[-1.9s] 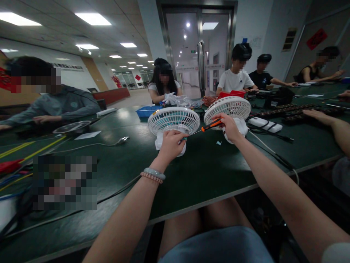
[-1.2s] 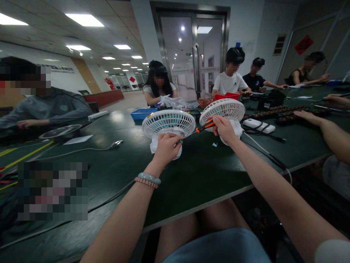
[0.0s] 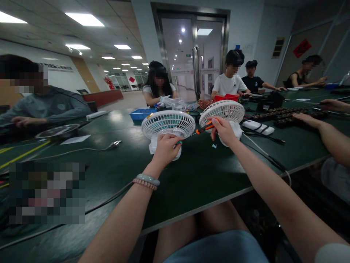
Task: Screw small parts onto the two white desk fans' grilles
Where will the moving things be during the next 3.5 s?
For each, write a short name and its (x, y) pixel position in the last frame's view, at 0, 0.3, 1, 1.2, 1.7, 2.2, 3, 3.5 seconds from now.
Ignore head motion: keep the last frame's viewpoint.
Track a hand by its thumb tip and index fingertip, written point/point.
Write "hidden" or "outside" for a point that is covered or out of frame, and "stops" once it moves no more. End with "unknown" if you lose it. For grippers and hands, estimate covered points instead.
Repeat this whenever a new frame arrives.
orange and black screwdriver: (203, 129) (203, 130) (203, 129) (203, 130) (205, 132) (206, 132) (210, 152) (211, 153)
right hand: (213, 120)/(208, 121) (211, 120)/(209, 125) (214, 119)/(209, 123) (212, 120)/(209, 122) (207, 127)/(210, 130) (208, 125)/(211, 130) (207, 154)/(211, 155) (207, 156)/(213, 157)

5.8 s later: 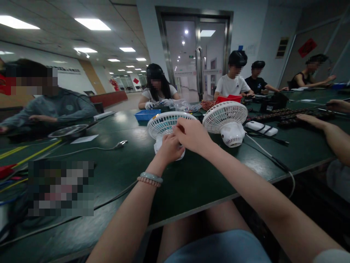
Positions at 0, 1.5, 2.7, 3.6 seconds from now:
white desk fan with teal blades: (172, 129) (173, 134) (176, 133) (178, 134)
left hand: (183, 147)/(186, 140) (158, 140)/(155, 148) (163, 135)/(150, 138) (174, 138)/(154, 130)
right hand: (174, 129)/(178, 134) (183, 150)/(183, 145) (185, 150)/(183, 144) (186, 151)/(182, 142)

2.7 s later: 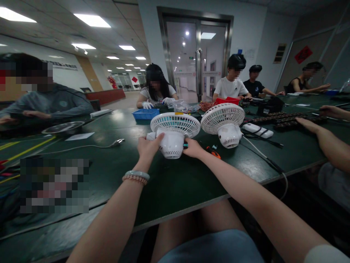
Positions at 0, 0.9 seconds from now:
left hand: (162, 135)/(148, 137) (172, 138)/(152, 129)

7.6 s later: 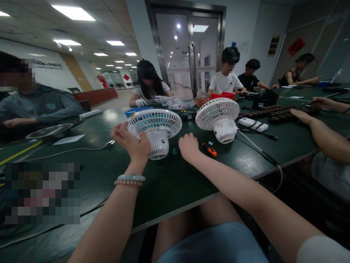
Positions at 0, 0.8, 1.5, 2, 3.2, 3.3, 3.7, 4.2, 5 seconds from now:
orange and black screwdriver: (208, 149) (198, 155) (193, 144) (199, 133) (215, 146) stops
small pale blue knob: (210, 143) (210, 143) (210, 143) hidden hidden hidden hidden hidden (199, 137)
left hand: (143, 136)/(129, 123) (163, 138)/(159, 126) (184, 145)/(186, 141) (194, 152)/(197, 144) (208, 149)/(212, 144) (208, 149)/(212, 146) (205, 146)/(207, 145) (198, 145)/(199, 146) (198, 146)/(200, 144)
right hand: (185, 144)/(184, 142) (192, 149)/(193, 144) (188, 136)/(188, 134) (192, 129)/(185, 124) (200, 134)/(193, 132) (200, 134)/(193, 132) (201, 135)/(195, 132) (200, 139)/(197, 142) (202, 140)/(200, 142)

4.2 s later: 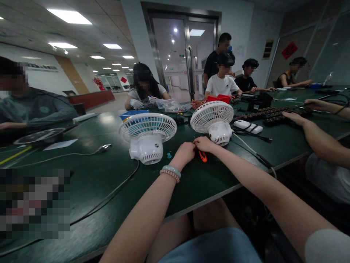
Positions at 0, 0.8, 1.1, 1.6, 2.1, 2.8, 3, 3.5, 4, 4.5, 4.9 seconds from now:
small pale blue knob: hidden (194, 141) (195, 138) (198, 134) hidden hidden hidden hidden hidden (208, 134) hidden
left hand: (194, 149)/(195, 150) (194, 150)/(196, 148) (193, 148)/(195, 146) (200, 135)/(201, 132) (205, 138)/(205, 135) stops
right hand: (196, 143)/(192, 146) (198, 144)/(195, 146) (198, 143)/(194, 143) (207, 129)/(203, 128) (209, 131)/(206, 131) (211, 134)/(209, 133) stops

